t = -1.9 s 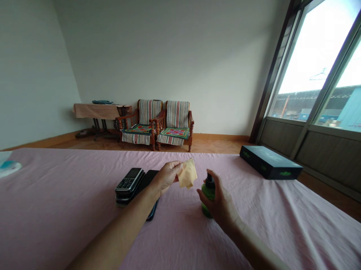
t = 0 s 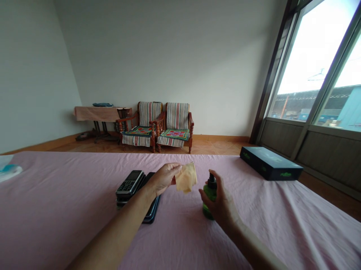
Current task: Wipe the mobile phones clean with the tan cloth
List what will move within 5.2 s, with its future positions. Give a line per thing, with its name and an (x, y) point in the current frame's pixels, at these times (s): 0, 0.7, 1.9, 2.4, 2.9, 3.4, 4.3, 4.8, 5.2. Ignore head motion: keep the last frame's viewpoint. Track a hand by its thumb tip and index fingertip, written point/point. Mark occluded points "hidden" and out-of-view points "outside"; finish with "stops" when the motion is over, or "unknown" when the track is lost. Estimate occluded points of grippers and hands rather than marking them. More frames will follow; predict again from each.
tan cloth: (187, 178) (186, 182) (181, 172) (185, 187) (178, 235) (175, 240) stops
green spray bottle: (210, 198) (210, 198) (212, 197) (215, 199) (216, 196) (200, 189) (199, 195) (204, 190) (196, 170)
left hand: (187, 167)/(186, 172) (188, 170)/(187, 176) (180, 162)/(179, 165) (180, 174)/(181, 177) (172, 217)/(175, 218) (169, 220)/(175, 225) (172, 220)/(178, 228) stops
right hand: (203, 190)/(210, 173) (203, 189)/(209, 173) (204, 188)/(211, 173) (208, 196)/(213, 180) (211, 192)/(215, 184) (197, 189)/(200, 180) (199, 198)/(198, 184) (200, 191)/(209, 183) (193, 172)/(198, 165)

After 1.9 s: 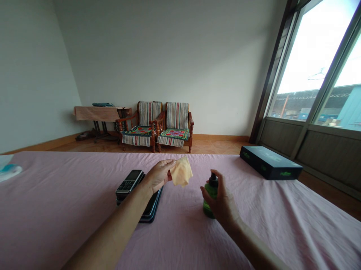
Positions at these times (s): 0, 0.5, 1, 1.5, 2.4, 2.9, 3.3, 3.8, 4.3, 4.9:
tan cloth: (181, 172) (185, 186) (178, 234) (175, 239) (176, 238) (175, 239) (176, 240) (175, 240) (173, 236) (181, 235)
green spray bottle: (212, 197) (214, 198) (216, 194) (201, 189) (201, 195) (206, 189) (197, 170) (192, 165) stops
left hand: (180, 161)/(179, 165) (180, 173)/(181, 176) (172, 216)/(175, 217) (169, 219)/(175, 225) (172, 219)/(178, 227) (171, 218)/(177, 228) (170, 220)/(175, 228) (170, 219)/(174, 227) (168, 217)/(173, 219) (173, 221)/(177, 226)
right hand: (204, 187)/(210, 172) (207, 195)/(213, 179) (211, 191)/(215, 183) (196, 189)/(200, 179) (199, 197)/(198, 183) (199, 190)/(208, 182) (193, 171)/(198, 164) (197, 169)/(199, 170) (183, 215)/(176, 224) (185, 214)/(183, 223)

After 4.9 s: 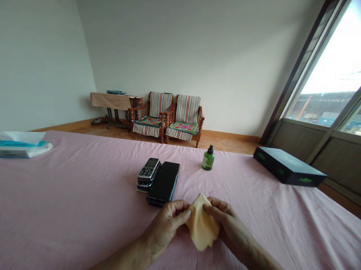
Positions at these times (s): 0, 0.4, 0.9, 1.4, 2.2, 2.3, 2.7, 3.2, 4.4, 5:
tan cloth: (202, 223) (202, 231) (196, 217) (200, 216) (214, 212) (214, 212) (213, 214) (213, 214) (224, 192) (206, 207)
black smartphone: (164, 181) (164, 181) (164, 181) (164, 181) (164, 181) (164, 181) (168, 181) (168, 177) (211, 228) (210, 230)
left hand: (195, 209)/(197, 214) (197, 214)/(197, 216) (189, 203)/(190, 204) (196, 212)/(192, 215) (173, 199)/(170, 184) (172, 200)/(168, 186) (168, 200)/(168, 191) (168, 187)/(168, 181) outside/(213, 256) outside/(211, 257)
right hand: (205, 204)/(202, 212) (202, 215)/(203, 224) (203, 207)/(195, 215) (203, 209)/(194, 204) (210, 200)/(206, 204) (210, 200)/(205, 204) (209, 200)/(204, 205) (208, 200)/(204, 205) (221, 190)/(215, 187) (216, 213)/(207, 219)

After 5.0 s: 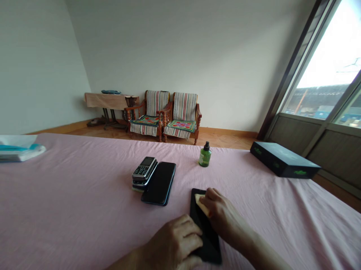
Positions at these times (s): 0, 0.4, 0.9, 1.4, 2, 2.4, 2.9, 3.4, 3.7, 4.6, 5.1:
tan cloth: (202, 203) (205, 200) (202, 200) (203, 198) (198, 199) (194, 203) (203, 197) (199, 198) (204, 197) (202, 205) (213, 230)
black smartphone: (205, 225) (204, 225) (205, 224) (206, 225) (205, 224) (205, 228) (205, 224) (205, 225) (206, 224) (206, 226) (204, 218)
left hand: (203, 266)/(206, 251) (202, 269)/(206, 253) (207, 265)/(210, 252) (209, 268)/(212, 251) outside/(210, 250) (210, 266)/(210, 251) (210, 267)/(210, 252) (209, 266)/(210, 251) (209, 266)/(211, 251) (204, 269)/(202, 253) (204, 269)/(202, 253)
right hand: (212, 208)/(203, 214) (210, 201)/(205, 209) (209, 202)/(201, 210) (205, 198)/(197, 204) (203, 199)/(193, 203) (199, 202)/(193, 210) (209, 199)/(201, 204) (205, 197)/(198, 202) (207, 196)/(202, 203) (204, 206)/(197, 214) (208, 232)/(212, 250)

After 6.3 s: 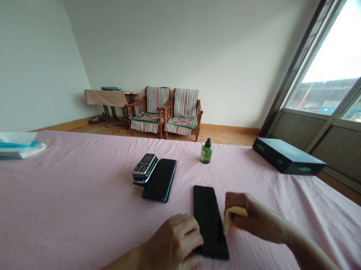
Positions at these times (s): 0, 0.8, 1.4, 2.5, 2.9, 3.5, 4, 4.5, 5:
tan cloth: (232, 215) (216, 211) (211, 205) (207, 197) (204, 217) (220, 187) (220, 220) (219, 189) (218, 198)
black smartphone: (210, 221) (209, 224) (209, 222) (209, 221) (210, 229) (208, 213) stops
left hand: (203, 261)/(204, 250) (201, 261)/(204, 249) (201, 263)/(202, 251) (201, 261)/(204, 251) (204, 263)/(203, 255) (201, 246)/(205, 245) (200, 250)/(204, 246) (203, 247)/(206, 243) (203, 249)/(205, 243)
right hand: (233, 216)/(225, 229) (211, 206)/(218, 213) (215, 204)/(212, 206) (213, 196)/(207, 197) (212, 216)/(207, 220) (224, 189)/(218, 187) (222, 223)/(217, 227) (220, 190)/(215, 192) (222, 202)/(218, 206)

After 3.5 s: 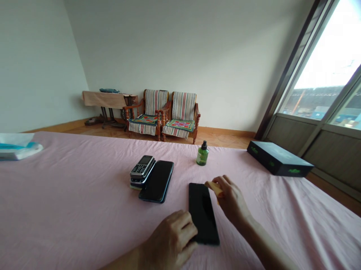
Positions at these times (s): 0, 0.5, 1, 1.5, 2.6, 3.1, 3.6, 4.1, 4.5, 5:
tan cloth: (215, 188) (214, 219) (214, 190) (213, 198) (213, 204) (218, 217) (226, 235) (223, 260) (202, 247) (200, 234)
black smartphone: (203, 212) (201, 211) (203, 212) (203, 211) (203, 212) (202, 212) (203, 211) (202, 211) (201, 205) (199, 203)
left hand: (195, 245)/(200, 243) (195, 248)/(199, 244) (197, 244)/(200, 241) (198, 246)/(200, 241) (196, 243)/(200, 242) (194, 246)/(202, 234) (195, 247)/(200, 219) (194, 247)/(199, 221) (189, 240)/(198, 207) (190, 243)/(194, 194)
right hand: (218, 190)/(213, 188) (216, 222)/(211, 225) (215, 191)/(210, 193) (217, 202)/(213, 207) (216, 205)/(212, 212) (225, 223)/(220, 227) (236, 237)/(228, 246) (224, 253)/(207, 248) (209, 243)/(195, 247) (202, 231)/(193, 234)

